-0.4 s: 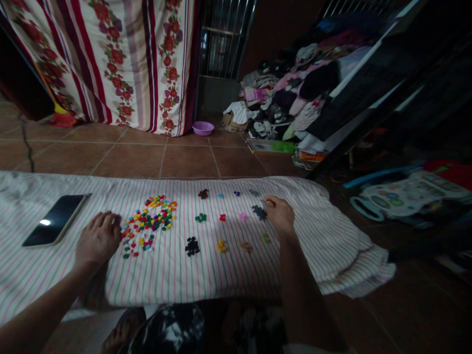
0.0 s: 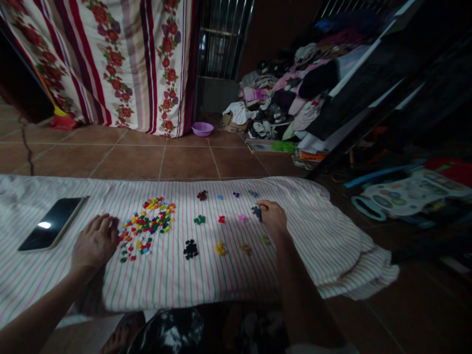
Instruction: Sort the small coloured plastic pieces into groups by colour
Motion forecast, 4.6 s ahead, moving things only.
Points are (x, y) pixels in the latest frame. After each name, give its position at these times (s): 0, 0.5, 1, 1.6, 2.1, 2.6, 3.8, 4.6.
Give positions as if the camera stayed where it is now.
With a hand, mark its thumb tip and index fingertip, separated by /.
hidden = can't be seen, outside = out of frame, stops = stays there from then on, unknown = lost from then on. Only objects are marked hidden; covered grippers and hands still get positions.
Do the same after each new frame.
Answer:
right hand: (264, 208)/(257, 204) (265, 209)/(255, 206) (265, 209)/(255, 206) (263, 210)/(256, 203) (252, 198)/(247, 194) (180, 201)/(170, 198) (159, 200)/(155, 200) (152, 200)/(149, 200)

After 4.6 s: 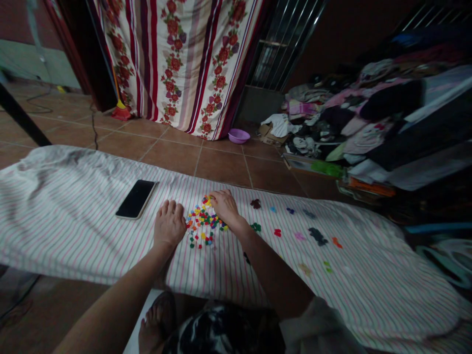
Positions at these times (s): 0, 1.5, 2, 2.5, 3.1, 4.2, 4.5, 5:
small orange plastic piece: (209, 198) (258, 206) (325, 229) (327, 243) (327, 243) hidden hidden hidden
right hand: (213, 199)/(208, 199) (259, 210)/(254, 206) (329, 234)/(321, 227) (335, 249)/(325, 242) (333, 247)/(322, 240) (333, 245)/(323, 237) (330, 231)/(323, 225) (245, 210)/(238, 206)

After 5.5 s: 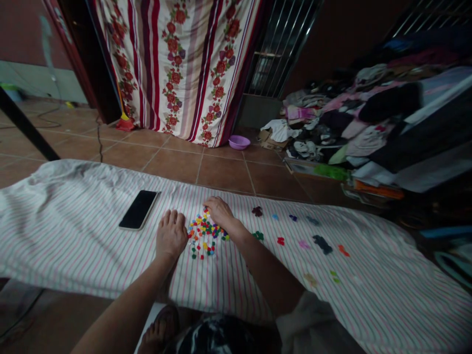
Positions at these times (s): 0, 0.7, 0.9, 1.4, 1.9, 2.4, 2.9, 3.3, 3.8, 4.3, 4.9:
small grey plastic piece: hidden hidden hidden (238, 203) (309, 215) (322, 221) (315, 220) hidden hidden hidden hidden
right hand: (209, 207)/(202, 209) (205, 210)/(202, 213) (206, 210)/(202, 211) (239, 208)/(236, 206) (311, 219)/(307, 216) (327, 224)/(320, 220) (320, 222)/(312, 219) (320, 218)/(311, 214) (257, 205)/(249, 202) (207, 210)/(204, 211) (205, 208)/(201, 208)

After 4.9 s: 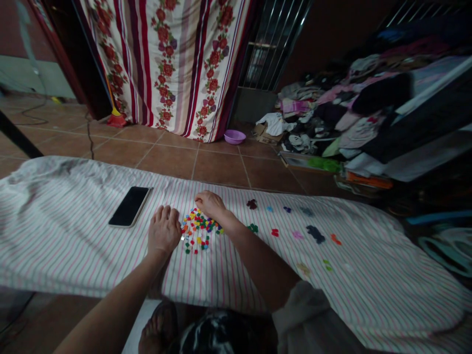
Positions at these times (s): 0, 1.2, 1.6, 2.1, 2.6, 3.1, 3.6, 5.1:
small dark grey plastic piece: (195, 201) (318, 221) (329, 232) (324, 239) (321, 239) (321, 239) (322, 237) hidden
right hand: (199, 202)/(195, 203) (319, 226)/(312, 220) (333, 238)/(324, 230) (331, 246)/(321, 237) (322, 246)/(314, 235) (324, 246)/(316, 234) (326, 243)/(318, 236) (221, 227)/(213, 230)

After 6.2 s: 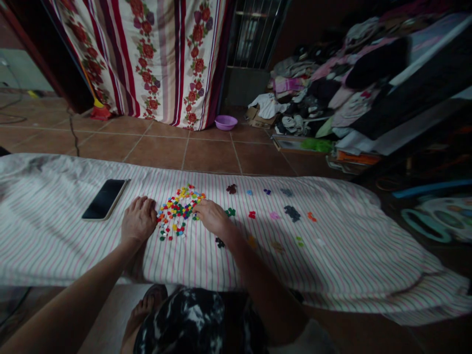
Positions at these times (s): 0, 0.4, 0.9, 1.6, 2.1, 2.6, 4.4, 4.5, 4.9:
small dark blue plastic piece: hidden hidden hidden (190, 208) (220, 188) (267, 185) (270, 194) stops
right hand: (198, 212)/(193, 216) (198, 212)/(194, 216) (196, 213)/(193, 216) (195, 212)/(190, 213) (223, 191)/(217, 189) (265, 186)/(264, 182) unknown

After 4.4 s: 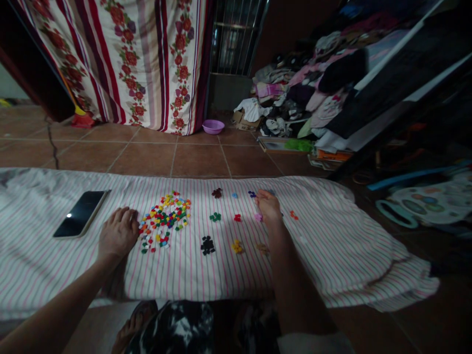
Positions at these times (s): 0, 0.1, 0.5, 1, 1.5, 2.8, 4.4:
small dark blue plastic piece: hidden hidden hidden hidden hidden (174, 200) (257, 195)

